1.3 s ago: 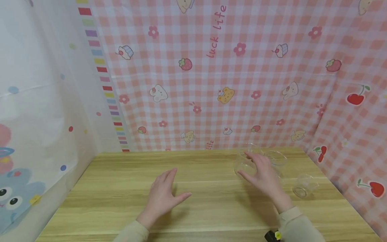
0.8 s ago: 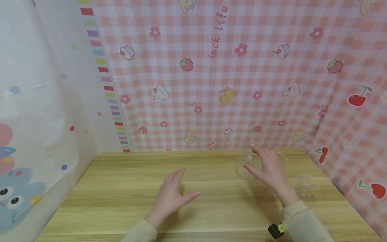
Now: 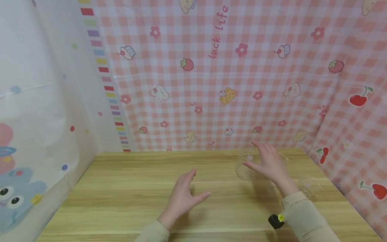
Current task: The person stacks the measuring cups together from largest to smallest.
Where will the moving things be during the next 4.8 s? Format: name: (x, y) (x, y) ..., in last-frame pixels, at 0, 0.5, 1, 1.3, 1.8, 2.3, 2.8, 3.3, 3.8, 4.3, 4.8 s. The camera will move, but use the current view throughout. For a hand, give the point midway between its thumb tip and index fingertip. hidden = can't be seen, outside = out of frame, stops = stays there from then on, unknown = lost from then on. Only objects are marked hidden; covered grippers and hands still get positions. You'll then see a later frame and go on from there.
largest clear glass measuring cup: (249, 162) (249, 162) (249, 162) (249, 162) (249, 162) (245, 164) (238, 167) (228, 171) (219, 174) (212, 177) (209, 178)
left hand: (201, 178) (206, 178) (211, 178) (213, 177) (216, 175) (220, 172) (221, 170) (219, 168) (216, 168) (211, 170) (209, 172)
right hand: (245, 151) (243, 150) (241, 150) (241, 150) (242, 150) (239, 152) (234, 153) (226, 157) (216, 163) (210, 166) (206, 169)

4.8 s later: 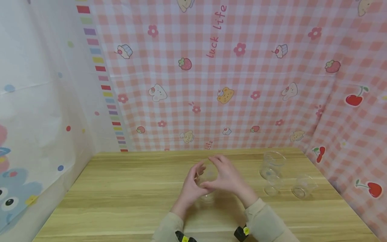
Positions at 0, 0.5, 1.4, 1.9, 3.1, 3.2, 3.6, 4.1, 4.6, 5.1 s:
right hand: (204, 168) (201, 169) (202, 170) (207, 169) (217, 171) (218, 171) (221, 171) (226, 169) (232, 166) (240, 164)

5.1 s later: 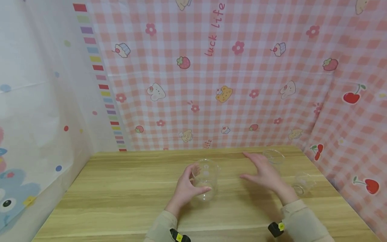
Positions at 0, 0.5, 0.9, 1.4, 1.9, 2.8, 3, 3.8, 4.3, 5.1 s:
right hand: (239, 162) (246, 158) (252, 155) (257, 153) (260, 151) (261, 154) stops

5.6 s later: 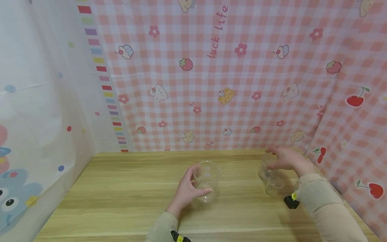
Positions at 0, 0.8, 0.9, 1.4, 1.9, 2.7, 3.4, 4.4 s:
second-largest clear glass measuring cup: (270, 166) (261, 167) (259, 166) (254, 165) (251, 161) (243, 152) (231, 151) (214, 159)
right hand: (261, 158) (253, 156) (251, 156) (248, 154) (243, 152) (236, 145) (226, 145) (210, 152)

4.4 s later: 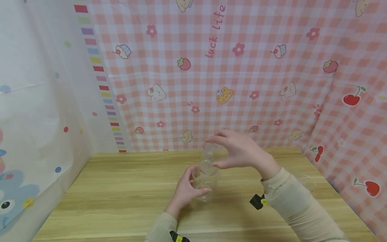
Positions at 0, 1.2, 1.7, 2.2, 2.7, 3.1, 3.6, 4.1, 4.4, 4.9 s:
second-largest clear glass measuring cup: (213, 159) (210, 167) (208, 170) (206, 173) (205, 175) (205, 176) stops
right hand: (208, 152) (203, 160) (202, 163) (200, 165) (199, 168) (199, 169) stops

